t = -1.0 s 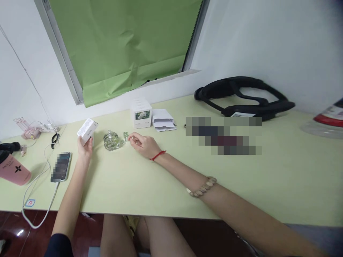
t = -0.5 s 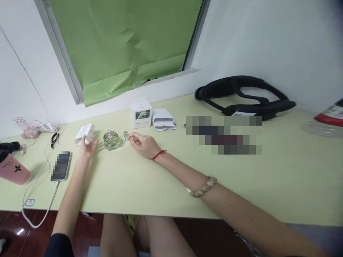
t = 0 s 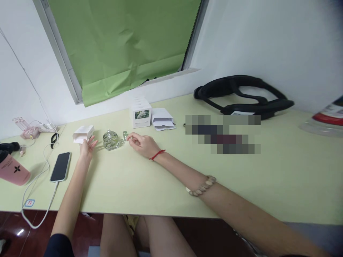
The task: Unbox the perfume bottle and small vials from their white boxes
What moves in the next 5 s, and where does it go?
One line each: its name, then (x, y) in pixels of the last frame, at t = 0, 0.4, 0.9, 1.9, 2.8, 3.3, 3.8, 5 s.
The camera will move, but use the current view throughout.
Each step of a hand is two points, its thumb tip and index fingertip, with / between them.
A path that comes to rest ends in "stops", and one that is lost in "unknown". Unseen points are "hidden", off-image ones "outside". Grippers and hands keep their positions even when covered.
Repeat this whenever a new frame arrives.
left hand: (85, 139)/(86, 136) (81, 140)/(82, 137) (77, 142)/(74, 133) (92, 140)/(95, 133) (92, 141)/(94, 136) (89, 141)/(82, 135) (85, 137)/(76, 133) (86, 142)/(86, 134)

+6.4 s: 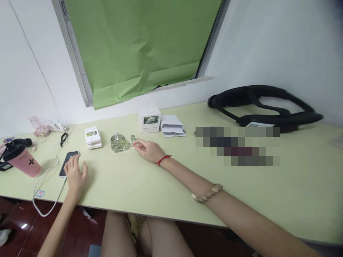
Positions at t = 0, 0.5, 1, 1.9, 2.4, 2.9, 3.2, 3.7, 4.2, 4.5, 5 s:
left hand: (83, 163)/(81, 155) (68, 170)/(67, 161) (63, 171)/(64, 163) (66, 170)/(69, 163) (69, 168)/(62, 161) (115, 161)/(109, 147) (123, 147)/(113, 133) (124, 147)/(111, 134) (121, 146)/(112, 134) (118, 145)/(110, 133) (118, 144)/(112, 133)

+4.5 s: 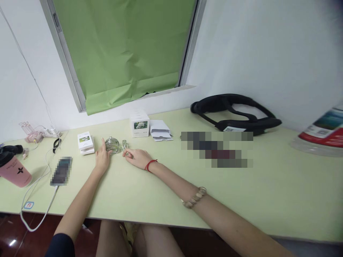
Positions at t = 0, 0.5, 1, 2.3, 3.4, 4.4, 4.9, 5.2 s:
left hand: (111, 150)/(103, 138) (111, 150)/(105, 138) (111, 150)/(109, 140) (114, 150)/(111, 144) (110, 151)/(109, 147) (114, 152)/(107, 139) stops

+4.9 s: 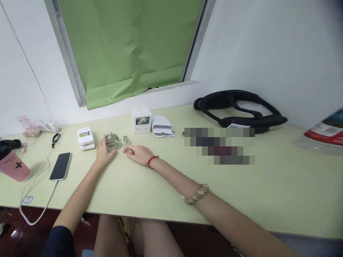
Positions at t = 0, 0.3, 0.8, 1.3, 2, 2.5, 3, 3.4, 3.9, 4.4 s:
left hand: (115, 149)/(105, 134) (114, 148)/(105, 134) (114, 149)/(107, 135) (115, 148)/(108, 134) (112, 149)/(106, 134) (110, 147)/(106, 134) (107, 146)/(106, 135) (112, 147)/(105, 134) (109, 144)/(104, 136) (109, 145)/(107, 145)

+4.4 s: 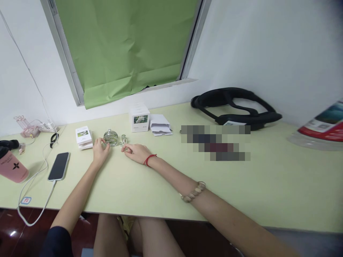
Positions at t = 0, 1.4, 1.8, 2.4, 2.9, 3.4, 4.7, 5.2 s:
left hand: (107, 144)/(105, 144) (113, 149)/(114, 146) (113, 150)/(113, 146) (114, 150)/(113, 145) (117, 150)/(117, 151) (118, 153)/(118, 151) stops
right hand: (127, 153)/(123, 152) (127, 153)/(123, 152) (127, 153)/(123, 152) (127, 153)/(123, 151) (126, 152)/(121, 149) (124, 152)/(119, 146) (125, 152)/(118, 148) (124, 152)/(118, 143)

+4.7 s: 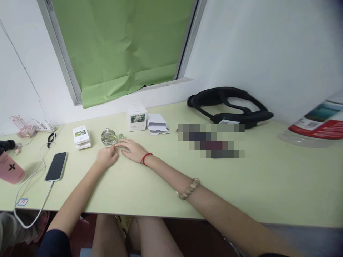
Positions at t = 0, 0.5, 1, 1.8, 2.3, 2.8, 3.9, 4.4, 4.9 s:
left hand: (115, 152)/(115, 151) (116, 153)/(115, 151) (116, 153)/(115, 151) (115, 152)/(115, 151) (116, 152)/(115, 151) (115, 152)/(115, 151) (116, 153)/(116, 151) (116, 153)/(115, 151) (112, 146)/(112, 145)
right hand: (122, 151)/(116, 147) (122, 152)/(116, 143) (118, 152)/(115, 136) (121, 150)/(116, 138) (121, 152)/(115, 142) (124, 144)/(123, 142) (122, 150)/(124, 142) (123, 149)/(121, 142) (124, 146)/(123, 145)

